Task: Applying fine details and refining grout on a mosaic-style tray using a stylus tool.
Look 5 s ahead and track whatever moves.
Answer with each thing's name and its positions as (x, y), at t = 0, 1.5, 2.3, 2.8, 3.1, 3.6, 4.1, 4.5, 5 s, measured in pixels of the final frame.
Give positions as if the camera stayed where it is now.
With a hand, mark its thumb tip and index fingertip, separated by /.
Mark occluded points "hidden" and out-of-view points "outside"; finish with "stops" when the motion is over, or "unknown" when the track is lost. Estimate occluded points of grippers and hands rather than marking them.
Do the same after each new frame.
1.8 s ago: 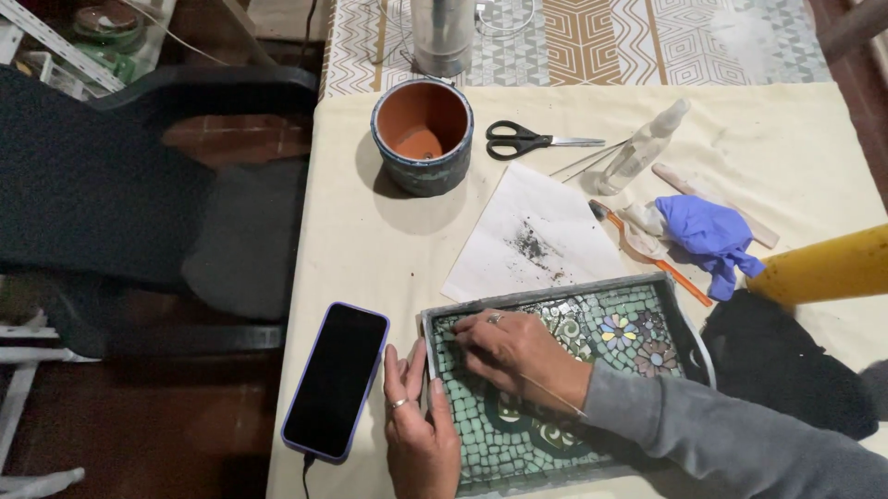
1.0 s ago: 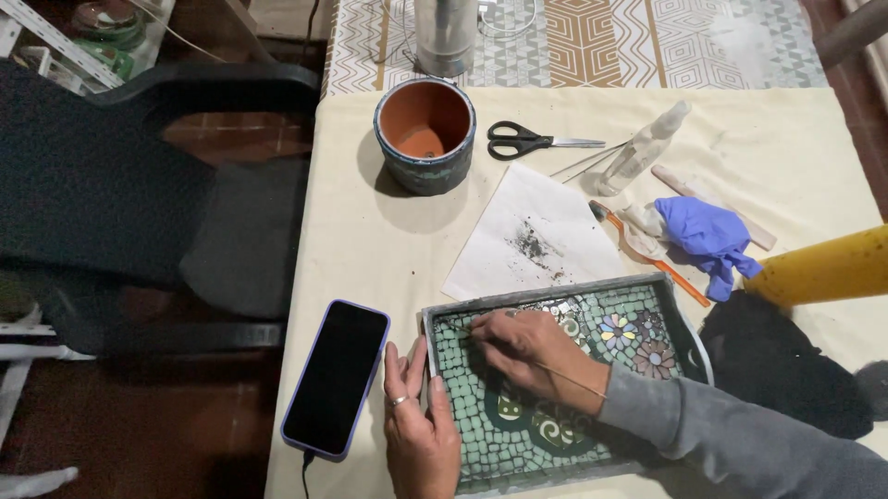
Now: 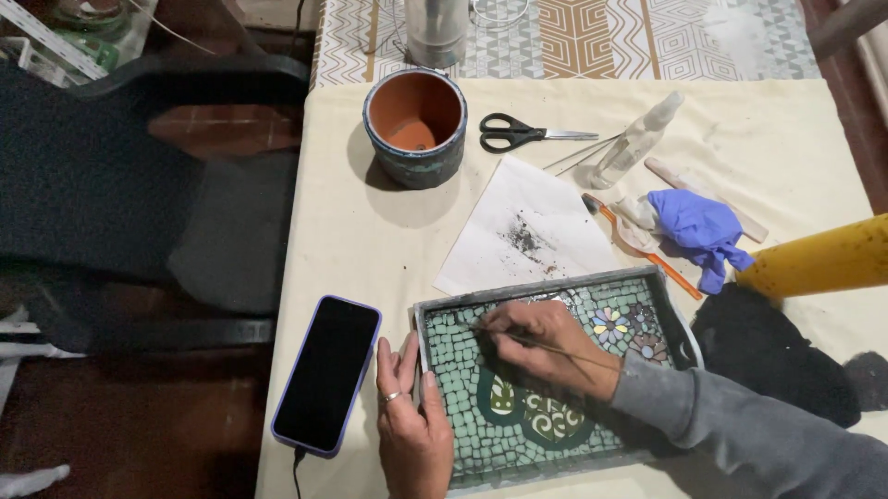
thin wooden stick: (552, 348) (528, 378) hidden hidden (548, 421) (539, 417) (533, 410) (532, 400) (627, 396)
left hand: (428, 384)/(382, 344) (430, 381)/(382, 341) (433, 374)/(384, 332) (436, 374)/(386, 333) (436, 370)/(386, 330) (433, 369)/(381, 331) (433, 369)/(379, 330) (430, 370)/(375, 331) (440, 378)/(405, 344)
right hand: (495, 345)/(494, 340) (467, 354)/(472, 354) (497, 448)/(488, 443) (495, 482)/(499, 479) (494, 450)/(494, 453) (495, 455)/(491, 460) (495, 457)/(489, 456) (507, 451)/(499, 455) (576, 411)/(557, 403)

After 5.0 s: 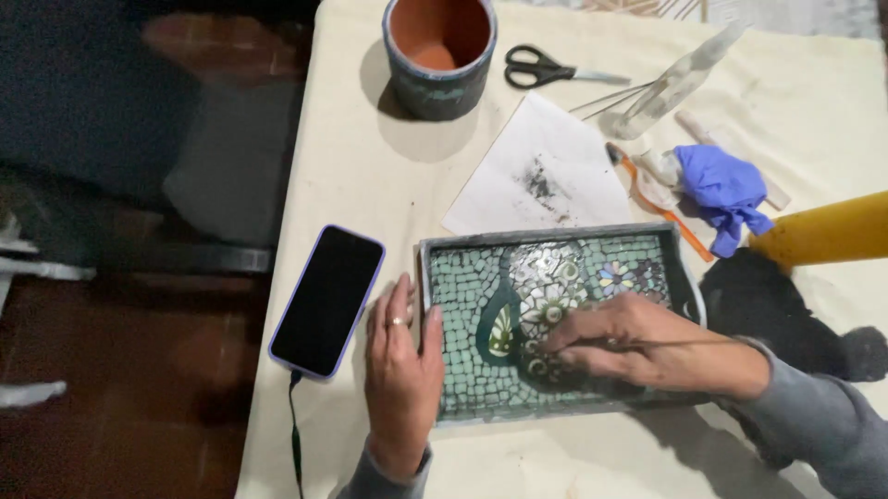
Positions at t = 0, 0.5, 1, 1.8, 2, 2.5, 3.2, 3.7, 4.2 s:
green mosaic tray: (558, 322) (565, 336) (579, 311) (546, 311) stops
thin wooden stick: (631, 345) (727, 355) (742, 450) (624, 332) (597, 306) (536, 245) (535, 225) (532, 235) (530, 241)
left hand: (439, 319)/(405, 282) (442, 335)/(429, 330) (480, 212)/(472, 199) (409, 260)/(400, 226) (448, 308)/(403, 264) (459, 318)/(384, 276) (454, 319)/(378, 282) stops
right hand: (577, 357)/(558, 349) (702, 328)/(714, 285) (688, 433)/(700, 391) (663, 346)/(603, 293) (578, 294)/(522, 245) (480, 256)/(463, 243) (475, 240)/(451, 235) (470, 259)/(454, 246) (478, 257)/(454, 243)

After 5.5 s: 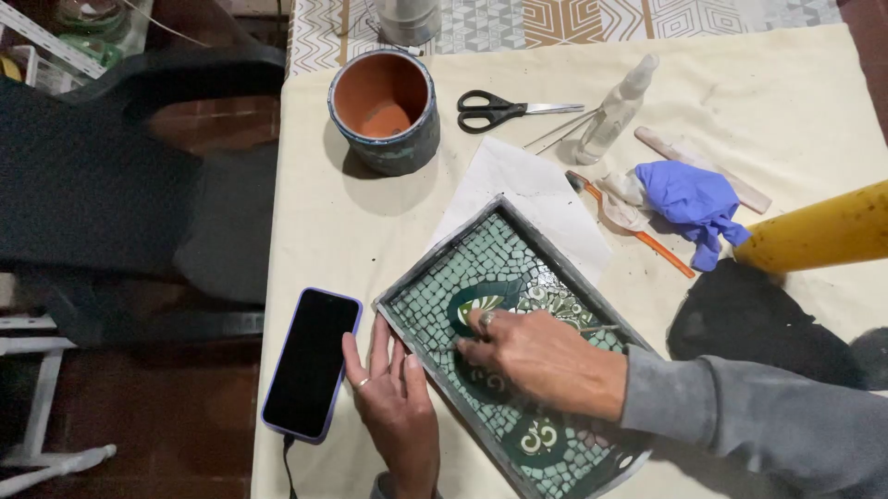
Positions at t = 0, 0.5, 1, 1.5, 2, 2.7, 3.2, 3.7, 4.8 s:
thin wooden stick: (548, 335) (562, 347) (576, 359) (598, 398) (569, 372) (583, 386) (595, 399) (583, 400) (693, 314)
left hand: (415, 367)/(349, 333) (422, 362)/(352, 333) (422, 362)/(354, 329) (421, 358)/(354, 328) (421, 359)/(354, 328) (419, 360)/(351, 331) (418, 362)/(351, 333) (418, 362)/(351, 332) (509, 363)/(478, 306)
right hand: (497, 355)/(465, 336) (477, 355)/(456, 337) (509, 380)/(485, 361) (534, 430)/(512, 411) (524, 403)/(503, 388) (537, 418)/(508, 389) (535, 426)/(514, 401) (543, 417)/(505, 392) (692, 333)/(678, 303)

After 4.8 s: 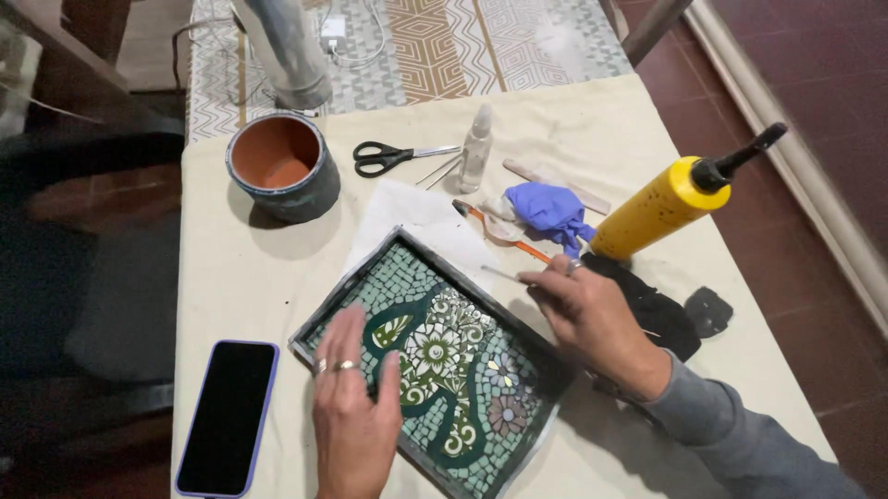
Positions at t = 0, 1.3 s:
thin wooden stick: (534, 284) (665, 373)
black cloth: (649, 312) (605, 311)
left hand: (393, 360)/(353, 312) (624, 385)/(620, 355)
right hand: (536, 300)/(522, 277) (686, 402)/(662, 377)

